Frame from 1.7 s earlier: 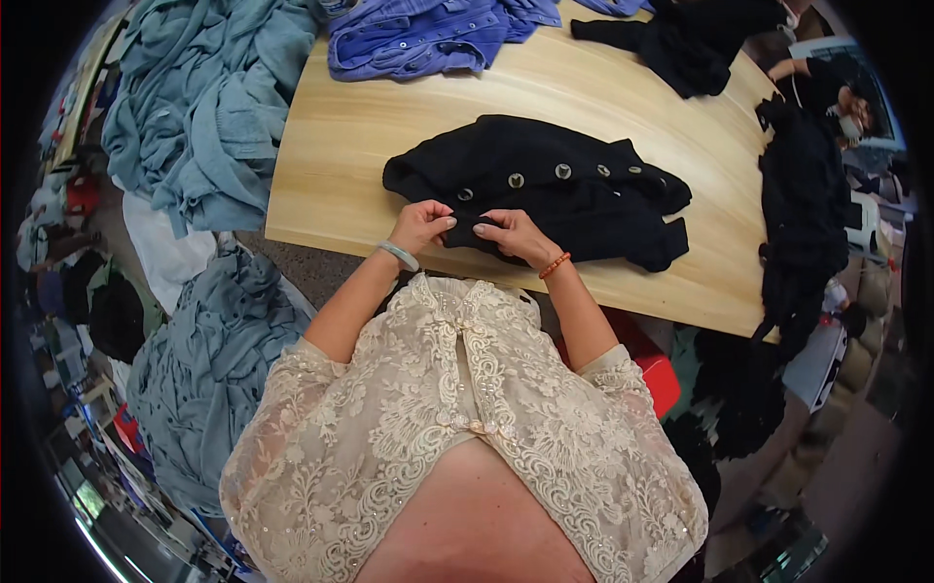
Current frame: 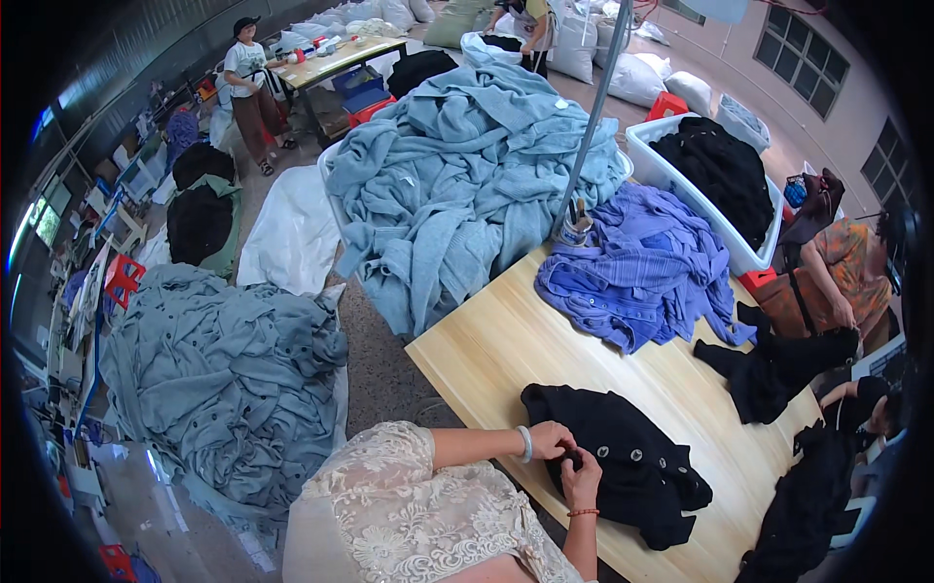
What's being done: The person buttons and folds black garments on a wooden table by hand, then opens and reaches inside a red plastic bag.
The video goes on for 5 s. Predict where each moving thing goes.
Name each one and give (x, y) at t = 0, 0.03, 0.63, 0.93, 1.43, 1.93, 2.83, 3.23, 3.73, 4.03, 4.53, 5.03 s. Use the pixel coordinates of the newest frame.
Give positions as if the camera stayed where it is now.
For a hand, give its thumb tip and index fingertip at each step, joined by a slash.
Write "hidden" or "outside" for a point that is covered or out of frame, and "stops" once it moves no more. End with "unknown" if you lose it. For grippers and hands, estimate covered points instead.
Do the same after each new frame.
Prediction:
black buttoned cardigan: (616, 459) (615, 459) (615, 464) (606, 443) (620, 464) (629, 474) (621, 474) (622, 473) (614, 465) (618, 466) (611, 467) (605, 469)
left hand: (561, 457)/(572, 450) (562, 455)/(572, 449) (562, 440)/(564, 437) (556, 462)/(566, 459) (565, 430)/(577, 425) (572, 433)/(579, 433) (565, 445)/(570, 449) (563, 443)/(565, 436) (596, 460)/(602, 453) (596, 470)/(593, 468) (576, 475)/(586, 472) (570, 467)/(576, 467)
right hand: (570, 460)/(578, 449) (570, 459)/(578, 449) (571, 472)/(576, 469) (563, 463)/(567, 454) (559, 460)/(564, 457) (575, 453)/(580, 451) (564, 469)/(568, 463) (574, 485)/(576, 484) (579, 488)/(583, 488) (587, 483)/(597, 479) (579, 488)/(589, 479) (576, 487)/(579, 480)

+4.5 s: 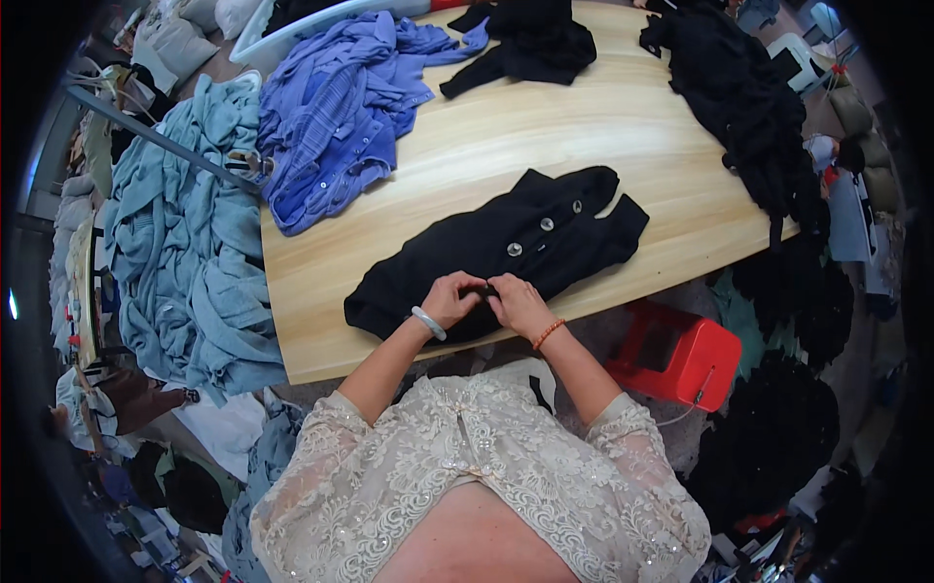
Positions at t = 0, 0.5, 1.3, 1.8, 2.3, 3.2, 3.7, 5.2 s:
black buttoned cardigan: (493, 255) (489, 264) (510, 263) (489, 264) (467, 279) (451, 281) (456, 282) (496, 271)
left hand: (478, 296)/(482, 283) (463, 298)/(468, 292) (490, 272)/(493, 258) (509, 278)/(506, 282) (488, 294)/(490, 284) (481, 280)/(476, 269) (513, 288)/(510, 286) (525, 273)/(533, 265)
right hand: (494, 300)/(492, 284) (486, 305)/(482, 297) (505, 301)/(506, 292) (510, 297)/(513, 273) (503, 295)/(497, 281) (529, 288)/(527, 280) (515, 302)/(510, 290) (532, 299)/(535, 293)

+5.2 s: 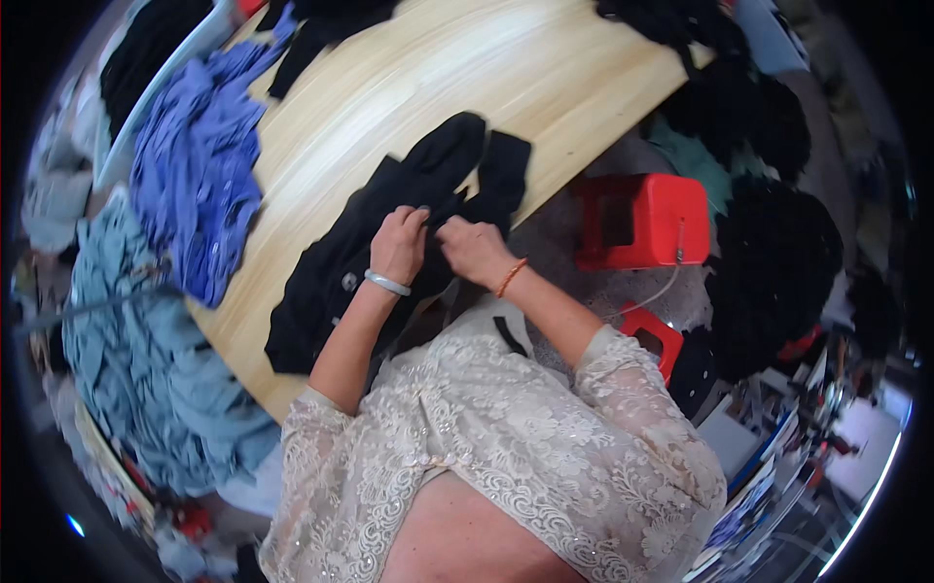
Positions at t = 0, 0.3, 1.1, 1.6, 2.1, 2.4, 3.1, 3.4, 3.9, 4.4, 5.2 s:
black buttoned cardigan: (394, 240) (400, 244) (401, 239) (398, 240) (390, 254) (376, 261) (368, 313) (306, 248) (132, 72) stops
left hand: (423, 228)/(425, 216) (410, 226)/(403, 217) (413, 230)/(411, 234) (405, 251)/(410, 242) (396, 274)/(389, 264) (394, 342)/(400, 339) (382, 316)/(394, 301) (247, 207)/(258, 197) (331, 119)/(343, 101) (191, 576)/(123, 553) outside
right hand: (445, 248)/(445, 240) (430, 251)/(426, 243) (424, 250)/(426, 235) (433, 252)/(425, 244) (449, 211)/(457, 202) (421, 214)/(422, 144) (404, 287)/(418, 291) (432, 200)/(421, 203) (505, 224)/(498, 224) (474, 242)/(473, 238) (481, 274)/(481, 266)

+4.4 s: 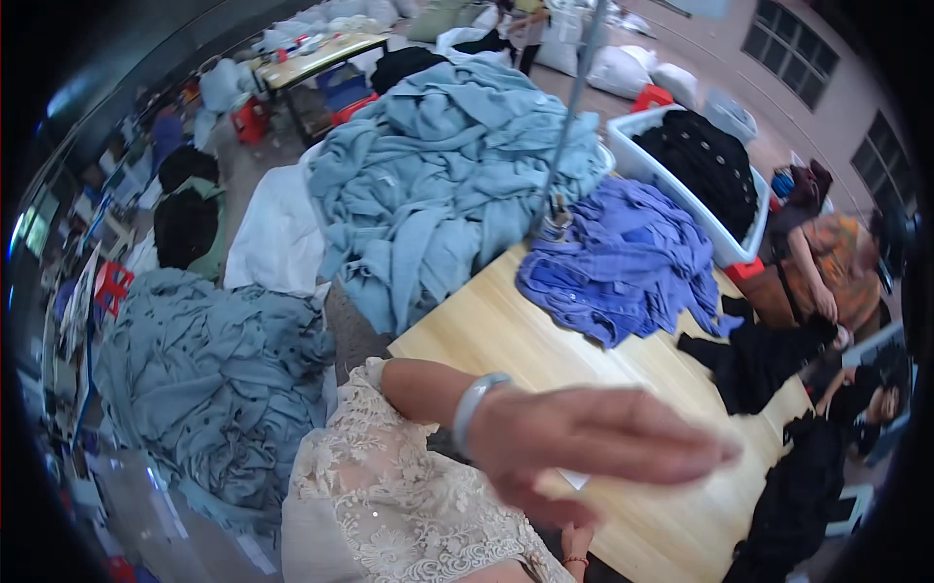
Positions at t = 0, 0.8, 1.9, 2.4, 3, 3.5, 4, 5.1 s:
left hand: (610, 517)/(688, 477) outside unknown
right hand: (569, 517)/(570, 515) (547, 528)/(550, 525) outside outside outside outside outside (765, 575)/(768, 570)

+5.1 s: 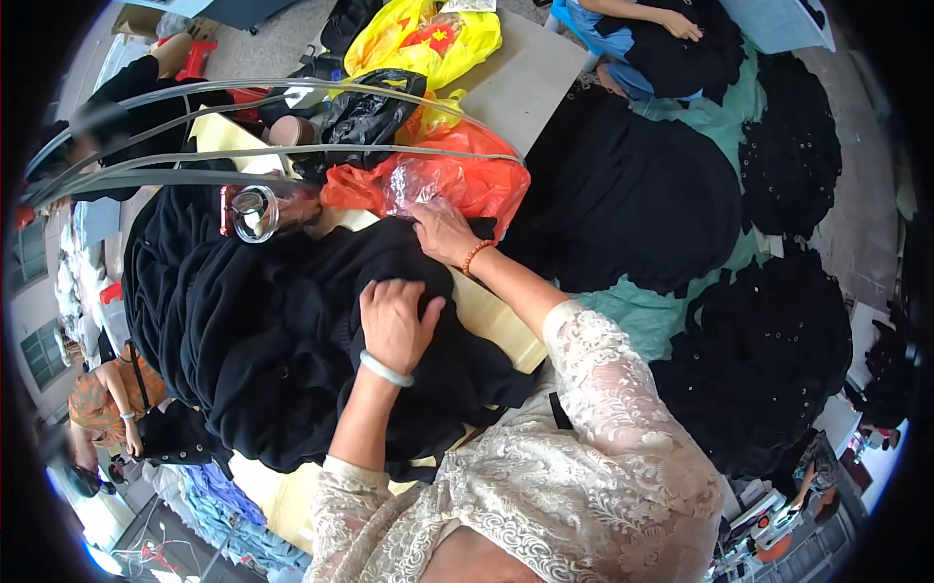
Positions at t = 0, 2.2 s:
red plastic bag: (438, 181) (452, 199)
left hand: (436, 302)/(423, 281) (450, 287)/(452, 282)
right hand: (418, 227)/(411, 206) (547, 178)/(543, 145)

